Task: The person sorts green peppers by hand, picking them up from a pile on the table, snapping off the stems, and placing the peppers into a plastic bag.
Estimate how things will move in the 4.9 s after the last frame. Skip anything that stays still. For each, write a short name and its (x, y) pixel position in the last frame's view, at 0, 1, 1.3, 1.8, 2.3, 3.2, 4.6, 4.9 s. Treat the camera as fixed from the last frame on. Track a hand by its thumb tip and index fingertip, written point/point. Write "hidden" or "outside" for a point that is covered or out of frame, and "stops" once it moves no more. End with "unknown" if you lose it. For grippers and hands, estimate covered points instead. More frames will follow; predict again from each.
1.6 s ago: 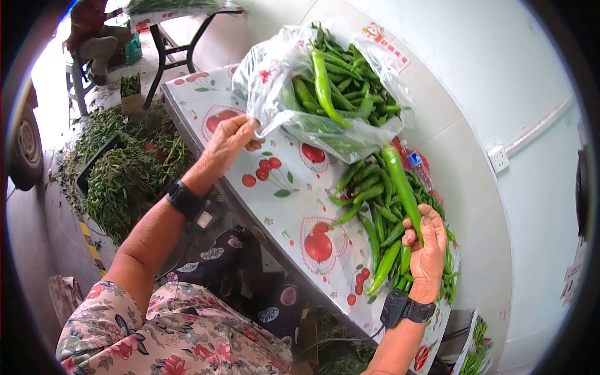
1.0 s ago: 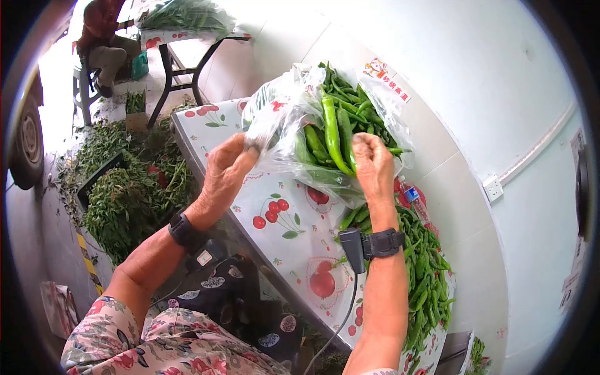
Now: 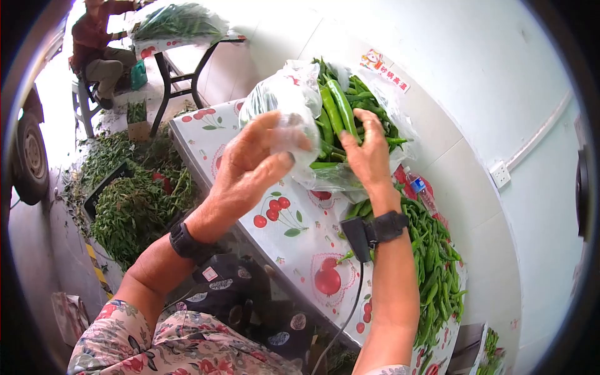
large long green pepper: (342, 108) (350, 121) stops
left hand: (288, 156)/(289, 113) (333, 265)/(336, 260) (333, 263)/(334, 257) (307, 250)/(313, 244) (248, 304)/(254, 298) (243, 337)/(240, 335) (333, 275)/(335, 273) (329, 274)/(333, 269)
right hand: (348, 133)/(358, 112) (363, 262)/(363, 246) (364, 285)/(363, 261) (302, 353)/(301, 343) (303, 351)/(305, 349) (296, 369)/(299, 369) (362, 368)/(371, 354) (371, 334)/(379, 321)

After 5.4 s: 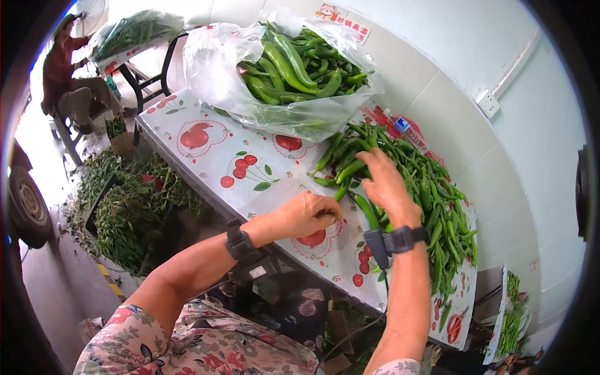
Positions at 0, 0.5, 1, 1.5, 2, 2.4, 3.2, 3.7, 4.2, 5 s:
long light green pepper: (352, 170) (392, 155) (379, 76) (310, 89) (315, 91) stops
small green pepper: (341, 190) (341, 190) (341, 190) (341, 190) (341, 190) (341, 190) (321, 196) (328, 191) (322, 186) (324, 198)
slender green pepper: (366, 210) (366, 210) (366, 210) (366, 210) (366, 210) (366, 210) (366, 207) (367, 205) (367, 202) (336, 185)
left hand: (331, 221)/(337, 217) (330, 220)/(334, 218) (331, 223)/(335, 219) (332, 227)/(332, 224) (330, 225)/(333, 223) (331, 222)/(335, 221) (333, 219)/(342, 199) (332, 213)/(330, 204) (331, 210)/(330, 203) (329, 213)/(324, 201)
right hand: (369, 179)/(363, 155) (407, 157)/(410, 146) (402, 89)/(409, 73) (312, 104)/(307, 77) (360, 177)/(359, 160) (370, 204)/(366, 186) (318, 203)/(322, 190) (367, 220)/(369, 203) (368, 223)/(374, 199) (359, 276)/(358, 257)

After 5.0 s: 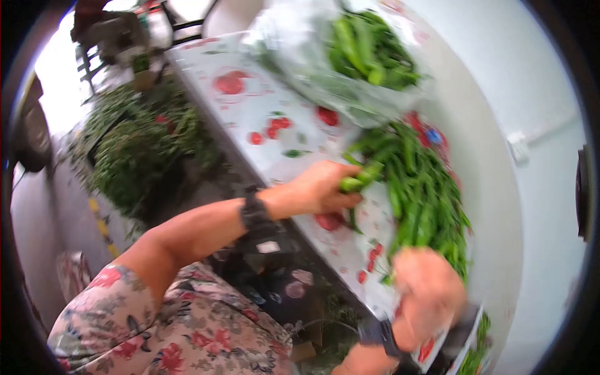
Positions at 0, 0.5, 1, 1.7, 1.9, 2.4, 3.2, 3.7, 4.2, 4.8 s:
small green pepper: (352, 184) (359, 188) (358, 188) (357, 191) (358, 191) (352, 193) (357, 184) (358, 32) (378, 52) hidden
slender green pepper: (369, 174) (368, 178) (366, 178) (366, 179) (365, 180) (362, 182) (382, 194) (379, 31) (393, 40) (381, 32)
left hand: (358, 201)/(355, 187) (356, 202)/(352, 188) (358, 203)/(355, 191) (355, 204)/(353, 189) (355, 205)/(353, 189) (357, 205)/(355, 189) (377, 203)/(375, 193) (370, 41)/(360, 30) (369, 63)/(369, 47) (391, 81)/(408, 71)
right hand: (388, 277)/(395, 258) (258, 297)/(250, 280) (215, 255)/(212, 236) (239, 285)/(246, 266) (248, 293)/(257, 274) (320, 341)/(331, 319) outside (424, 327)/(431, 310) (373, 278)/(379, 273) (380, 277)/(382, 274)

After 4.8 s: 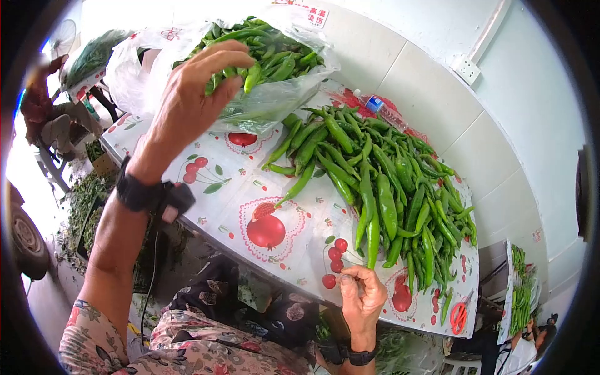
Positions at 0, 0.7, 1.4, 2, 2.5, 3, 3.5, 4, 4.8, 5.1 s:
pair of green peppers: (281, 161) (283, 171) (284, 169) (297, 157) (300, 130) (229, 46) (226, 39) (220, 45) stops
left hand: (236, 79)/(248, 59) (274, 189)/(291, 163) (261, 183)/(259, 176) (265, 167)/(270, 166) (258, 142)/(269, 139) (204, 70)/(205, 62) (225, 73)/(226, 64) (290, 168)/(300, 156) (274, 169)/(272, 156) (282, 174)/(283, 153)
right hand: (343, 276)/(346, 272) (346, 273)/(346, 269) (348, 273)/(349, 270) (351, 274)/(350, 270) (351, 274)/(351, 269) (350, 274)/(350, 269) (351, 273)/(350, 269) stops

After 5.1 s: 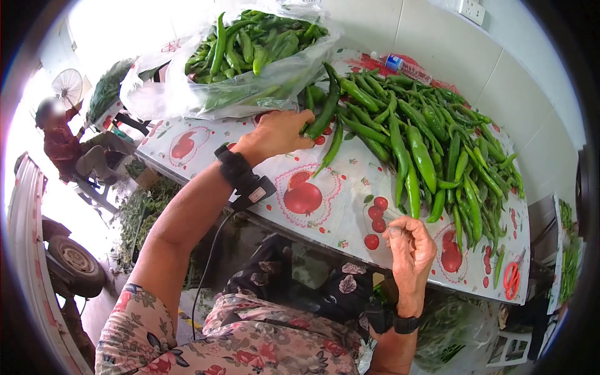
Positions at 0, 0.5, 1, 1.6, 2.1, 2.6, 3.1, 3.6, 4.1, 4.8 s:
curved dark green pepper: (325, 108) (316, 128) (310, 127) (250, 43) (264, 42) (268, 35) (265, 39) stops
pair of slim green peppers: (309, 99) (309, 99) (309, 99) (309, 99) (309, 99) (309, 99) (298, 124) (333, 131) (326, 145) (312, 152)
curved light green pepper: hidden hidden hidden (324, 152) (324, 152) (324, 152) (324, 152) hidden hidden (343, 144)
left hand: (310, 142)/(307, 123) (286, 143)/(290, 127) (280, 138)/(284, 123) (210, 70)/(218, 59) (247, 52)/(241, 41) (246, 50)/(246, 38) (296, 138)/(302, 121) (325, 155)/(322, 140) (303, 161)/(312, 140) (294, 162)/(305, 143)

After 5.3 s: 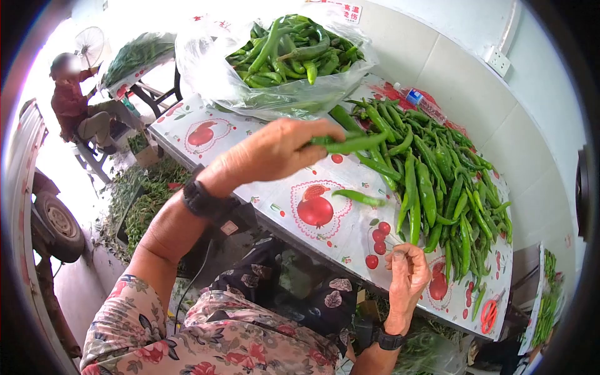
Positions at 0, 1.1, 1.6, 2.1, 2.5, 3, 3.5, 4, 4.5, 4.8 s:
pair of slim green peppers: (349, 143) (285, 52) (285, 52) hidden hidden hidden hidden hidden hidden hidden
curved light green pepper: (359, 197) (359, 197) (358, 218) (345, 191) (342, 191) (343, 198) (344, 200) (340, 195) stops
left hand: (320, 156)/(337, 139) (317, 100)/(327, 85) (339, 209)/(349, 199) (328, 200)/(336, 198) (327, 201)/(339, 192) (330, 203)/(339, 193) (330, 204)/(338, 193) (327, 201)/(336, 190) stops

